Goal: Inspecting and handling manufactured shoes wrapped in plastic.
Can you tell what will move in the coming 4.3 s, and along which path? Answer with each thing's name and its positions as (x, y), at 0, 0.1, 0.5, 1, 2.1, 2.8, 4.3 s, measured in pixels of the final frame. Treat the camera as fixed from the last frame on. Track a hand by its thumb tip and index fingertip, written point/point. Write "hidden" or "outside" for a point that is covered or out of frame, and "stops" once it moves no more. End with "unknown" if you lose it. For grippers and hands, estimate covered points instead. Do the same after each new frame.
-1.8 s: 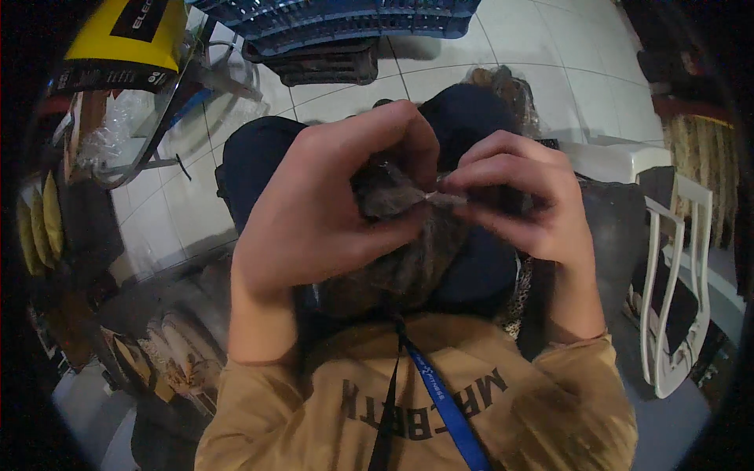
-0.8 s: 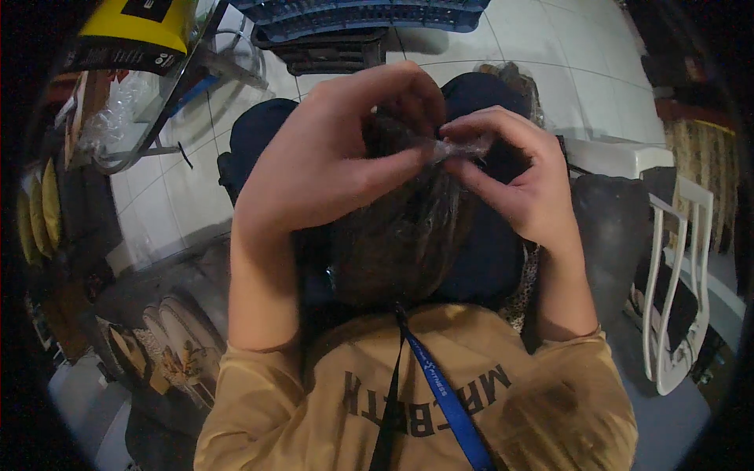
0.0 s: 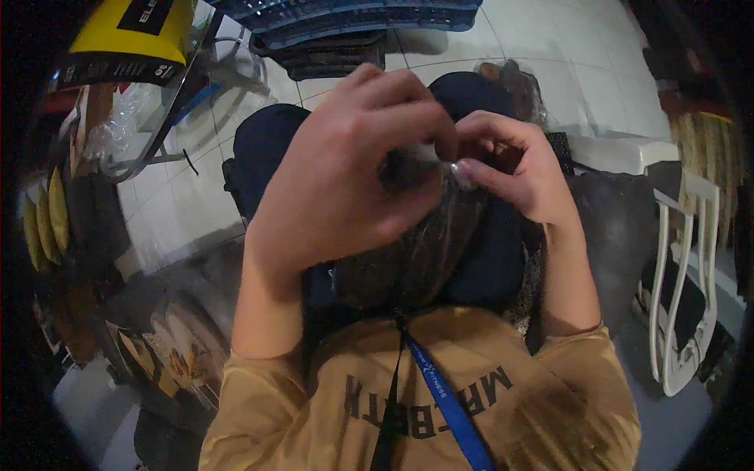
dark shoes in clear plastic bag: (410, 241) (417, 245) (438, 263) (453, 262) (446, 249) (440, 247) (453, 252)
left hand: (424, 163)/(434, 136) (430, 173)/(438, 150) (459, 180)/(457, 156) (469, 197)/(471, 171) (467, 176)/(476, 160) (465, 168)/(471, 156) (485, 180)/(475, 159)
right hand: (465, 170)/(450, 143) (463, 171)/(451, 143) (483, 187)/(480, 155) (490, 198)/(498, 170) (492, 179)/(502, 143) (491, 177)/(498, 138) (486, 193)/(521, 149)

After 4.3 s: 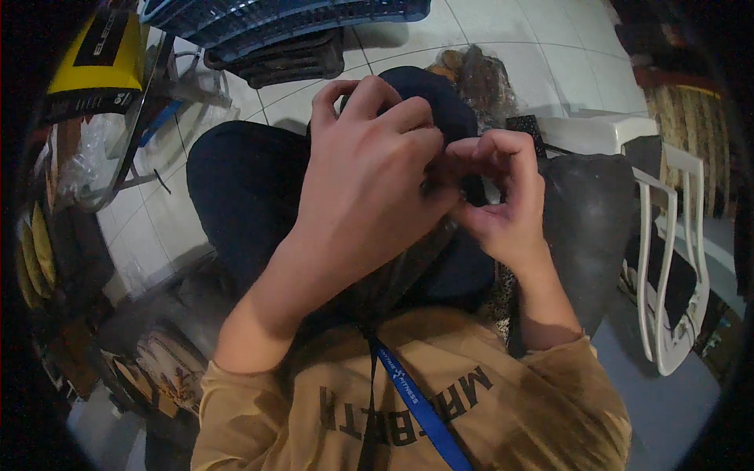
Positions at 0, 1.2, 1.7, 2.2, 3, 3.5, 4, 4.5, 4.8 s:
dark shoes in clear plastic bag: (406, 261) (417, 260) (415, 272) (404, 267) (406, 252) (401, 235) (369, 230) (368, 232) (366, 237)
left hand: (435, 182)/(421, 161) (437, 182)/(428, 160) (430, 192)/(424, 171) (433, 186)/(425, 164) (419, 174)/(416, 150) (414, 155)/(413, 126) (403, 155)/(406, 127) (391, 167)/(389, 144) (387, 176)/(385, 156)
right hand: (441, 193)/(474, 143) (449, 196)/(476, 153) (455, 198)/(464, 170) (459, 191)/(462, 164) (473, 170)/(484, 155) (488, 146)/(501, 119) (447, 218)/(456, 195) (431, 218)/(450, 177) (441, 192)/(453, 176)

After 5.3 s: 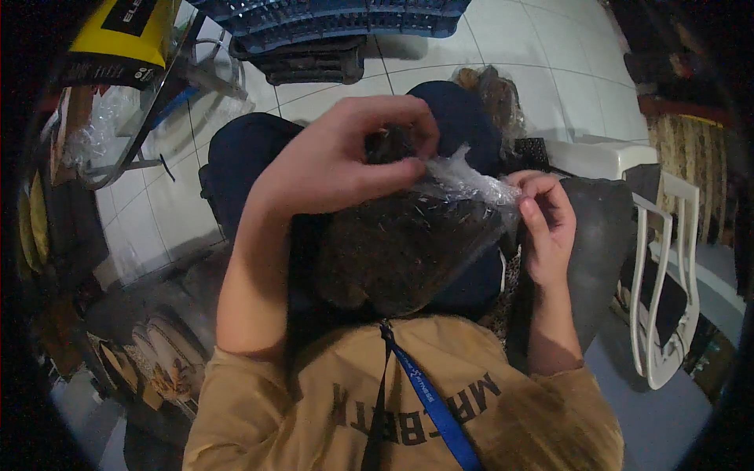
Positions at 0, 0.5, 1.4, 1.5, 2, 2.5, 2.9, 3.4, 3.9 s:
dark shoes in clear plastic bag: (403, 233) (376, 216) (387, 233) (383, 234) (398, 227) (407, 215) (411, 208) (394, 220) (392, 224)
left hand: (419, 170)/(420, 151) (373, 155)/(370, 128) (398, 181)/(407, 165) (414, 179)/(420, 167) (413, 196)/(404, 169) (381, 130)/(400, 107) (396, 155)/(394, 110) (389, 136)/(407, 123) (390, 125)/(409, 103)
right hand: (510, 202)/(519, 191) (567, 187)/(569, 183) (480, 233)/(485, 215) (495, 247)/(488, 225) (562, 257)/(550, 233) (533, 201)/(545, 176) (554, 186)/(531, 160) (485, 222)/(482, 206) (464, 223)/(440, 199)

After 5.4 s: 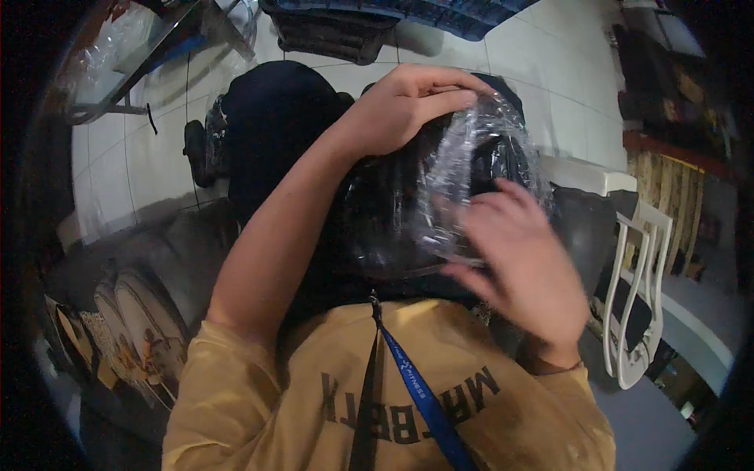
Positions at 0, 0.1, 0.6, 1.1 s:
dark shoes in clear plastic bag: (430, 188) (430, 196) (440, 206) (448, 216)
left hand: (469, 100)/(488, 101) (479, 111)/(494, 105) (477, 166)/(484, 125) (498, 169)/(497, 134)
right hand: (469, 265)/(463, 215) (515, 256)/(515, 230) (579, 235)/(587, 234) (527, 233)/(524, 190)

